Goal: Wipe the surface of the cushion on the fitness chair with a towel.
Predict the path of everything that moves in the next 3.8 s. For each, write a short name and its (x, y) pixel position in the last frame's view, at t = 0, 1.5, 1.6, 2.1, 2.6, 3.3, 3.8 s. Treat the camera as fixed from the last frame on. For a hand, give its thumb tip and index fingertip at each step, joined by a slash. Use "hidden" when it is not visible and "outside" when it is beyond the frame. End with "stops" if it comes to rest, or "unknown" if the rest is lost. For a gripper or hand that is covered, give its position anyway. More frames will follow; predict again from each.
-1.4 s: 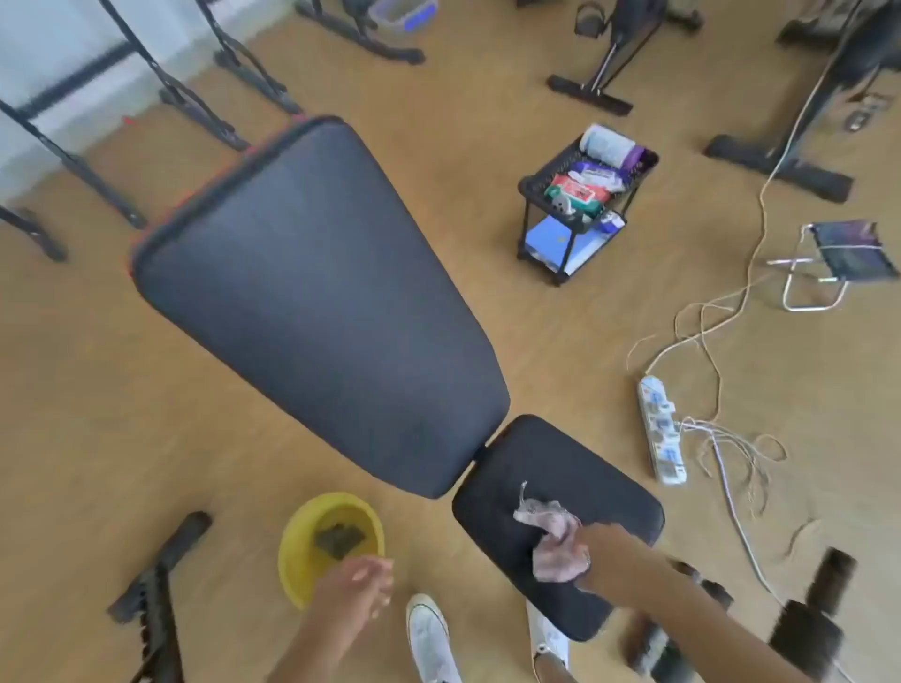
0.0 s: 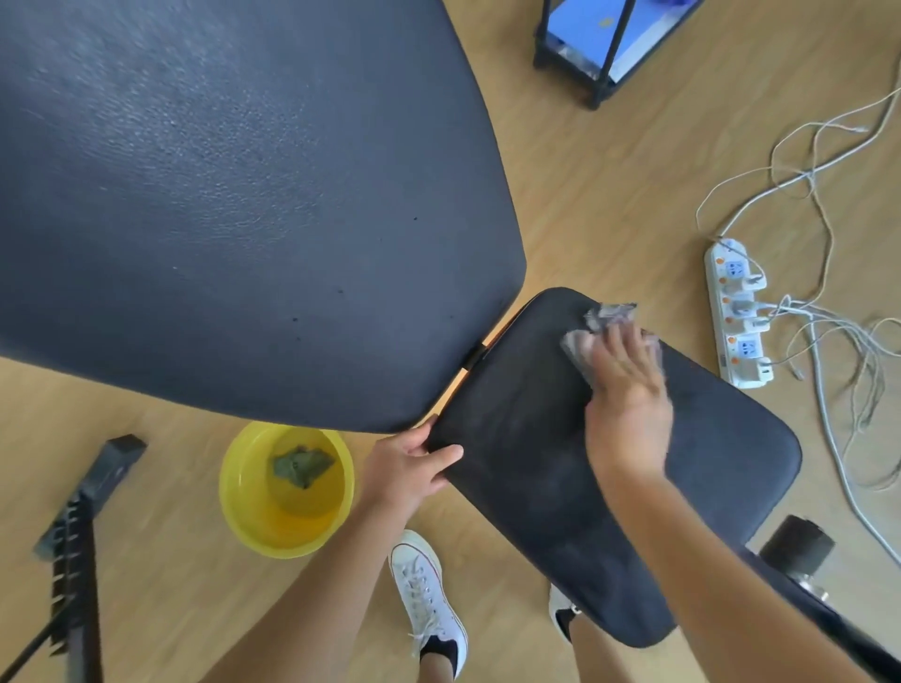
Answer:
small pinkish-gray towel: (605, 338) (613, 551) (646, 562) (570, 599) (615, 306) (725, 373) (806, 458)
right hand: (610, 374)/(584, 342) (648, 581)/(613, 546) (682, 592)/(641, 557) (596, 600)/(586, 595) (608, 304)/(643, 327) (709, 367)/(764, 401) (811, 454)/(817, 505)

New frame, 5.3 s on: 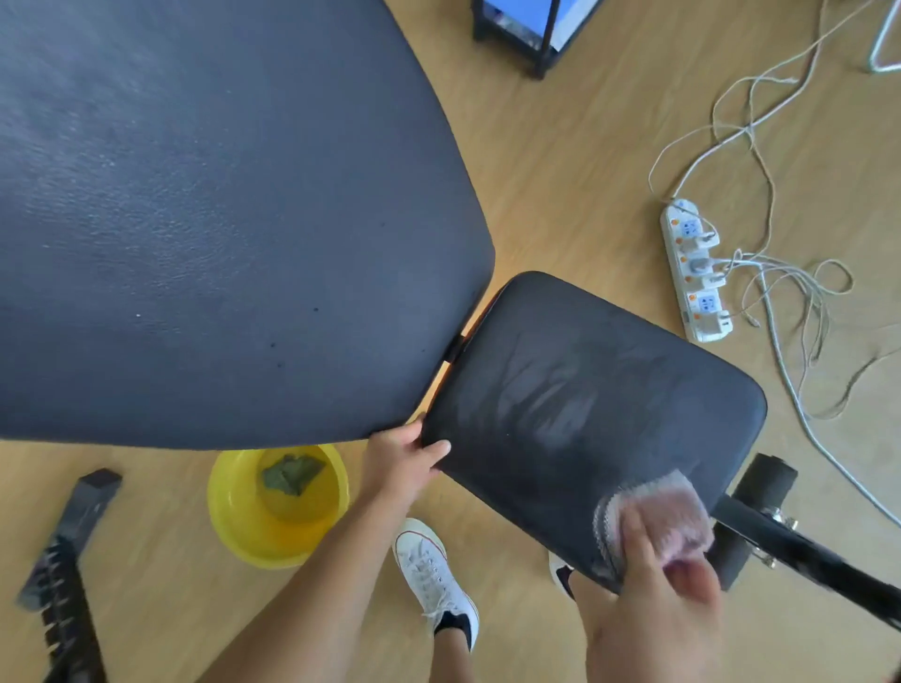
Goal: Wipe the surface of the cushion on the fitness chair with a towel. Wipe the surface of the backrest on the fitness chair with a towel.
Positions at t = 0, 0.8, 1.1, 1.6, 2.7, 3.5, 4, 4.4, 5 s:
small pinkish-gray towel: (656, 521) (494, 514) (591, 378) (328, 516) outside outside outside outside outside
left hand: (446, 445)/(426, 422) (446, 447)/(425, 419) (448, 445)/(422, 417) (307, 539)/(296, 518) outside outside outside outside outside
right hand: (618, 495)/(630, 491) (525, 516)/(514, 523) (601, 408)/(581, 393) (355, 519)/(373, 537) outside outside outside outside outside

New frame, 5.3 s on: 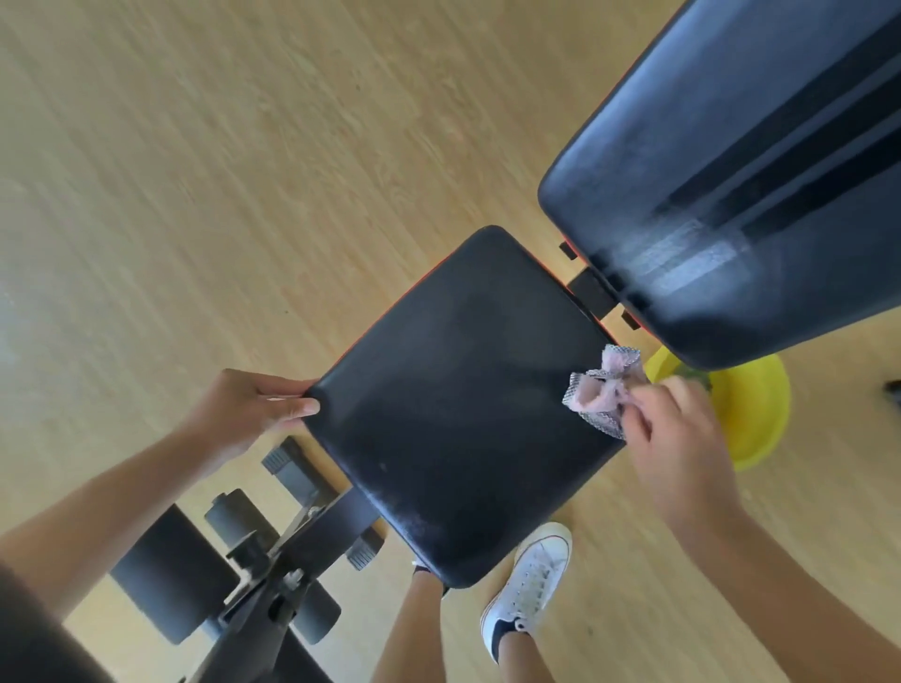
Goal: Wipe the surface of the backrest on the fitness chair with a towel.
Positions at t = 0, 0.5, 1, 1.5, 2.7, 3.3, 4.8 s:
small pinkish-gray towel: (604, 390) (297, 365) (509, 220) (629, 468) (275, 529) (294, 471) (523, 478)
right hand: (649, 403)/(641, 405) (324, 361)/(318, 373) (542, 245)/(537, 256) (630, 465)/(615, 462) (343, 525)/(312, 528) (342, 478)/(341, 474) (558, 498)/(540, 495)

